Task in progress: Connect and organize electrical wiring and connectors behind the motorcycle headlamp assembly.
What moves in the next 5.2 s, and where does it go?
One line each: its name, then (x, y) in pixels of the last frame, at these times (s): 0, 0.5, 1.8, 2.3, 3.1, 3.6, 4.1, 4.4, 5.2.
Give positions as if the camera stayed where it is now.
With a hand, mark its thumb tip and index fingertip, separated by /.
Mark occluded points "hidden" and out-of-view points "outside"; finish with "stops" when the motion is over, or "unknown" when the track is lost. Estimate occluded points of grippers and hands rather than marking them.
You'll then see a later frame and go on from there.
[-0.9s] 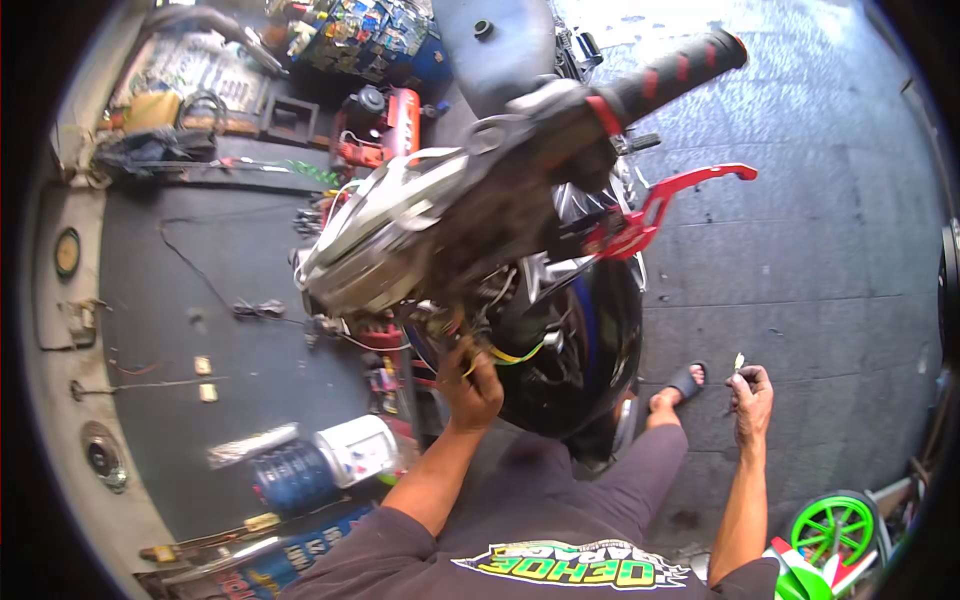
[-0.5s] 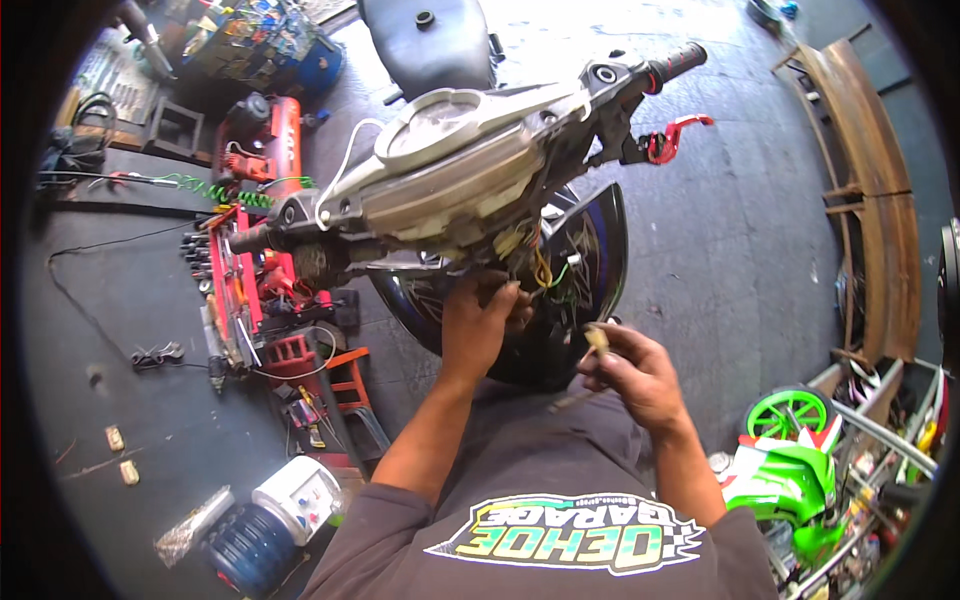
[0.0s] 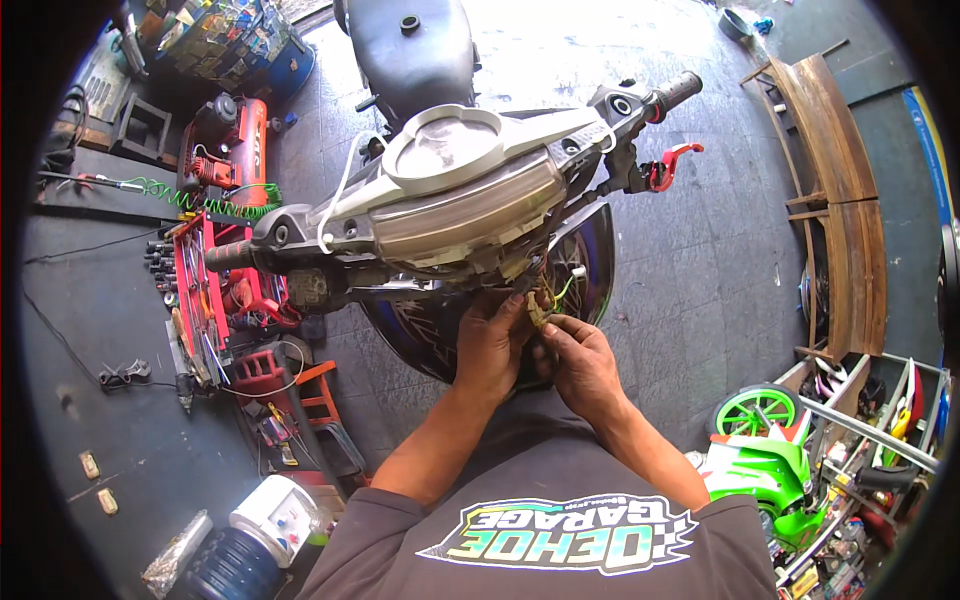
headlamp wiring harness with plugs: (537, 282) (537, 281) (531, 276) (533, 277) (521, 276) (524, 274) (523, 271) (515, 269) (492, 257)
left hand: (516, 294)/(519, 286) (518, 292)/(519, 288) (511, 294)/(512, 293) (511, 295)/(514, 293) (482, 300)/(467, 286) (474, 302)/(461, 290) (466, 296)/(450, 286) (459, 295)/(443, 281) (473, 281)/(473, 268)
right hand: (547, 327)/(536, 322) (540, 323)/(529, 322) (540, 310)/(524, 314) (537, 296)/(523, 310) (545, 261)/(534, 272) (570, 258)/(541, 260) (571, 259)/(538, 263) (519, 308)/(510, 285) (495, 267)/(500, 271)

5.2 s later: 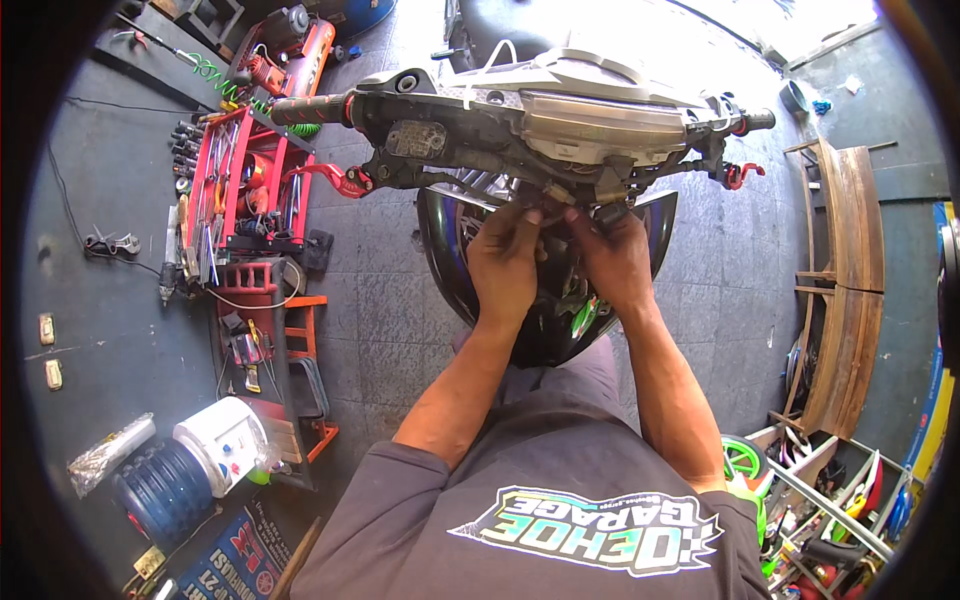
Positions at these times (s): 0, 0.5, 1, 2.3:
headlamp wiring harness with plugs: (567, 204) (566, 202) (579, 201) (603, 224)
left hand: (542, 220)/(544, 210) (548, 209)/(555, 203) (559, 189)/(566, 194) (575, 251)/(581, 217)
right hand: (570, 212)/(568, 220) (569, 195)/(567, 219) (583, 192)/(573, 211) (630, 219)/(609, 222)

